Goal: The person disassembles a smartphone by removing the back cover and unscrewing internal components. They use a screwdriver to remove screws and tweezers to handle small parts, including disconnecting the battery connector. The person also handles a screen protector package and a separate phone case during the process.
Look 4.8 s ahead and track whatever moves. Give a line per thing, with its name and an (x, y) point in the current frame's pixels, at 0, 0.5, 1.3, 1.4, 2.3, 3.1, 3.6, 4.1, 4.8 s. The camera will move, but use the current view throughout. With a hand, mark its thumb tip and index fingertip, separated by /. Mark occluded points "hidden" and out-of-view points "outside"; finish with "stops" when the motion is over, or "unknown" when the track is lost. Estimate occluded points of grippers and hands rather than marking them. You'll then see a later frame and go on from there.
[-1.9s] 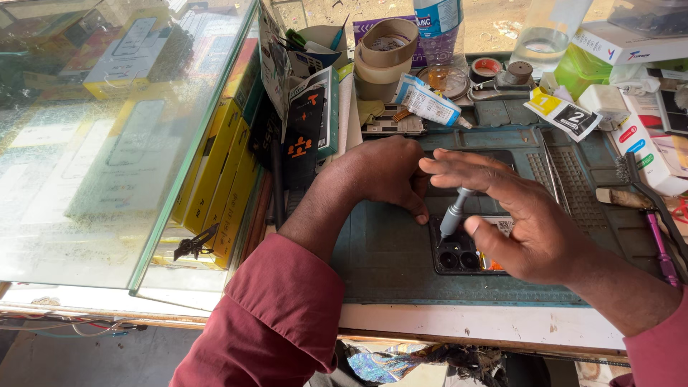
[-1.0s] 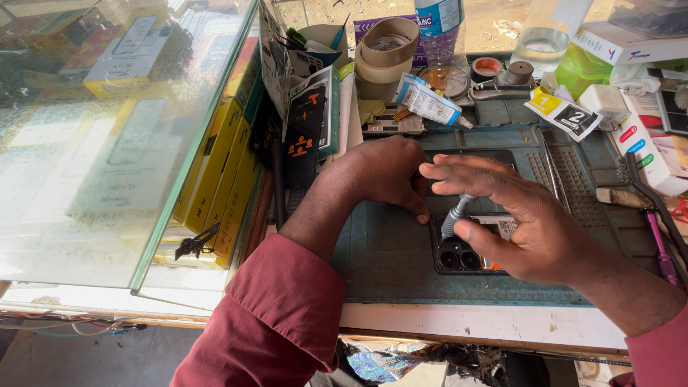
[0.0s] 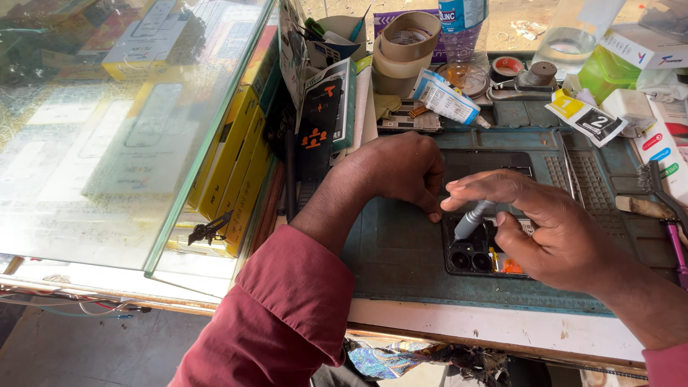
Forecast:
grey precision screwdriver: (472, 218) (484, 199) (527, 150) (529, 150) (518, 171) (474, 188) (470, 191) stops
left hand: (432, 222)/(421, 197) (414, 194)/(399, 173) (471, 190)/(474, 180) (475, 192)/(476, 182) (440, 195)/(435, 182) (432, 219)/(421, 198) stops
right hand: (489, 221)/(457, 187) (493, 218)/(482, 149) (528, 163)/(541, 102) (531, 163)/(543, 102) (519, 187)/(535, 120) (471, 206)/(469, 153) (471, 206)/(462, 158) (494, 191)/(459, 158) (480, 197)/(459, 163)

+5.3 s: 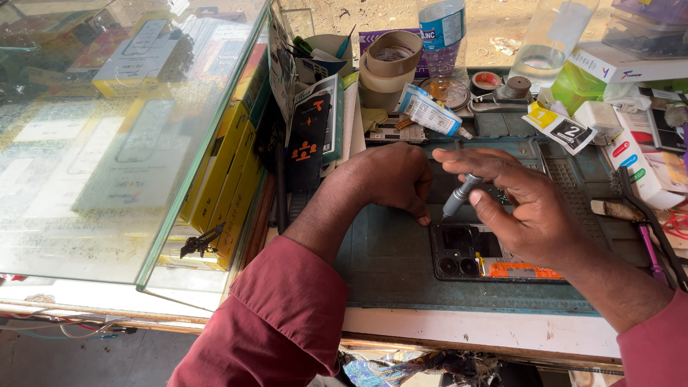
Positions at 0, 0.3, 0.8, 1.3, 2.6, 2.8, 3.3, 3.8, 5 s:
grey precision screwdriver: (459, 197) (464, 200) (467, 194) (465, 197) (488, 176) (525, 155) (533, 151) (576, 131) (594, 184)
left hand: (423, 226)/(411, 206) (423, 228)/(413, 205) (423, 227)/(411, 206) (422, 224)/(412, 204) (424, 225)/(414, 203) (432, 217)/(439, 203) (439, 226)/(444, 219) (436, 229)/(438, 219) (484, 185)/(482, 178)
right hand: (469, 198)/(449, 168) (471, 201)/(448, 172) (470, 201)/(453, 164) (469, 205)/(453, 171) (479, 201)/(479, 130) (513, 174)/(519, 109) (517, 175)/(525, 110) (538, 156)/(539, 89) (573, 196)/(569, 166)

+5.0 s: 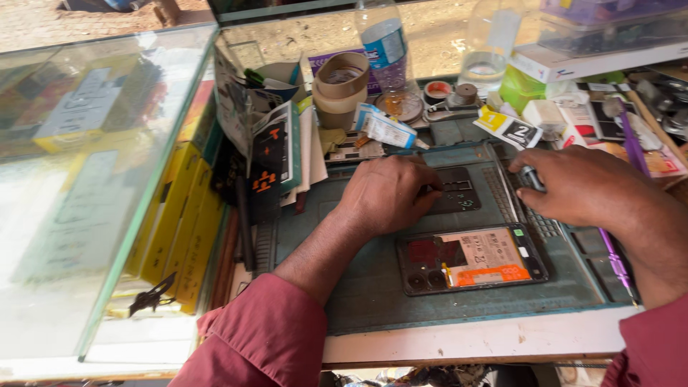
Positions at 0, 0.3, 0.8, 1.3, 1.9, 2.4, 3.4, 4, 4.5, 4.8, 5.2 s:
grey precision screwdriver: (536, 187) (538, 195) (545, 214) stops
black smartphone with back removed: (472, 259) (472, 259) (472, 259) (472, 259) (472, 259) (472, 259) (472, 229) (472, 205) (470, 207) (426, 208) (427, 204)
black screen protector card with orange print: (267, 170) (267, 170) (277, 143) (349, 129) (470, 106) (501, 97) (546, 91) (480, 114) (479, 87) (501, 84) (612, 115)
left hand: (436, 198)/(435, 191) (425, 202)/(423, 195) (312, 191)/(272, 161) (272, 178)/(240, 112) (413, 158)/(401, 72) (431, 224)/(427, 168) (428, 243)/(430, 188) (432, 188)/(416, 188) (432, 198)/(426, 182) (430, 195)/(417, 181) (442, 189)/(426, 176)
right hand: (526, 197)/(520, 168) (526, 199)/(521, 170) (514, 194)/(522, 162) (495, 194)/(499, 160) (477, 207)/(456, 185) (476, 177)/(470, 175) (502, 168)/(492, 162) (508, 173)/(502, 153) (504, 162)/(500, 146) (518, 163)/(513, 136) (521, 169)/(513, 142)

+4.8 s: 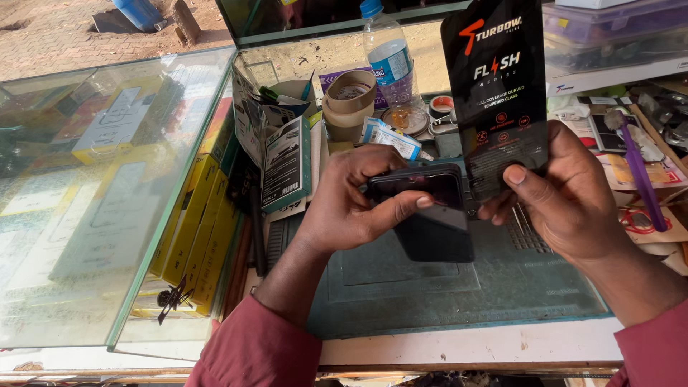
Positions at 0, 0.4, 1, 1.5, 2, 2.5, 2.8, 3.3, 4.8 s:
black smartphone with back removed: (427, 215) (429, 211) (460, 203) (451, 241) (432, 237) (437, 243) stops
black screen protector card with orange print: (498, 95) (607, 123) (590, 81) (585, 91) (568, 145) (559, 194) (524, 192) (504, 181) (488, 294)
left hand: (427, 202)/(415, 189) (439, 197)/(425, 184) (440, 241)/(442, 186) (418, 256)/(438, 222) (413, 241)/(422, 210) (417, 246)/(411, 228) (414, 250)/(405, 235) (415, 251)/(413, 236) (421, 252)/(418, 235)
right hand: (515, 171)/(510, 145) (517, 177)/(509, 151) (532, 154)/(529, 137) (529, 163)/(519, 148) (501, 206)/(488, 190) (507, 220)/(503, 206) (501, 233)/(501, 219) (498, 233)/(503, 219) (506, 266)/(483, 231)

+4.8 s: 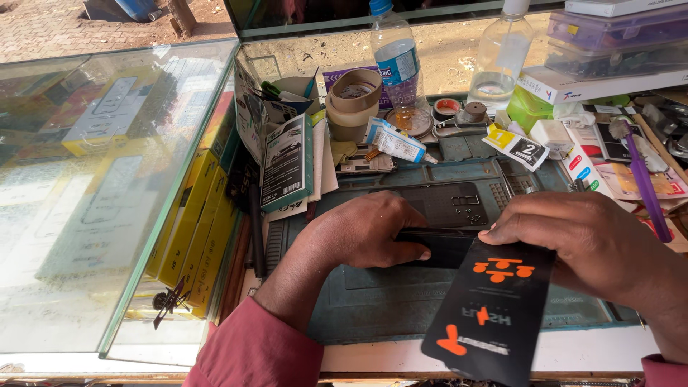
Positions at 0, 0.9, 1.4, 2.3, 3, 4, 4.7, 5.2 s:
black smartphone with back removed: (441, 247) (422, 242) (427, 218) (465, 247) (477, 237) (487, 202) (469, 225) (473, 210)
black screen protector card with orange print: (492, 303) (439, 294) (494, 165) (507, 241) (546, 214) (500, 266) (541, 144) (481, 245)
left hand: (425, 259)/(421, 241) (405, 264)/(404, 239) (426, 197)/(416, 188) (471, 229)/(463, 199) (480, 237)/(485, 196) (477, 272)/(497, 184) (452, 241)/(457, 195) (448, 258)/(452, 216)
right hand: (511, 275)/(489, 239) (494, 270)/(462, 233) (472, 226)/(479, 208) (488, 230)/(497, 185) (526, 233)/(531, 164) (523, 197)/(515, 189) (537, 211)/(543, 186) (544, 228)/(508, 194)

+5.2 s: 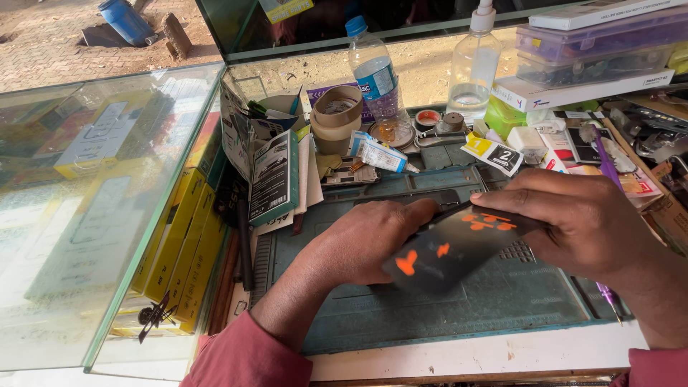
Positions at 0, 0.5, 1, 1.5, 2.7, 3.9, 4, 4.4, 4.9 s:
black smartphone with back removed: (447, 214) (438, 248) (428, 251) (430, 244) (416, 230) (441, 237) (441, 237) (437, 235) (452, 254)
black screen protector card with orange print: (457, 247) (440, 295) (431, 268) (422, 234) (472, 147) (464, 172) (464, 151) (515, 151) (445, 201)
left hand: (425, 261)/(428, 220) (425, 265)/(443, 239) (392, 269)/(398, 254) (379, 232)/(420, 199) (417, 232)/(414, 176) (443, 238)/(437, 189) (441, 238)/(432, 184) (437, 234)/(427, 175) (444, 246)/(442, 217)
right hand: (514, 228)/(478, 197) (500, 265)/(457, 236) (487, 260)/(460, 234) (469, 240)/(457, 210) (453, 215)/(456, 206) (468, 200)/(480, 189) (463, 197)/(471, 182) (461, 214)/(470, 196) (479, 207)/(474, 178)

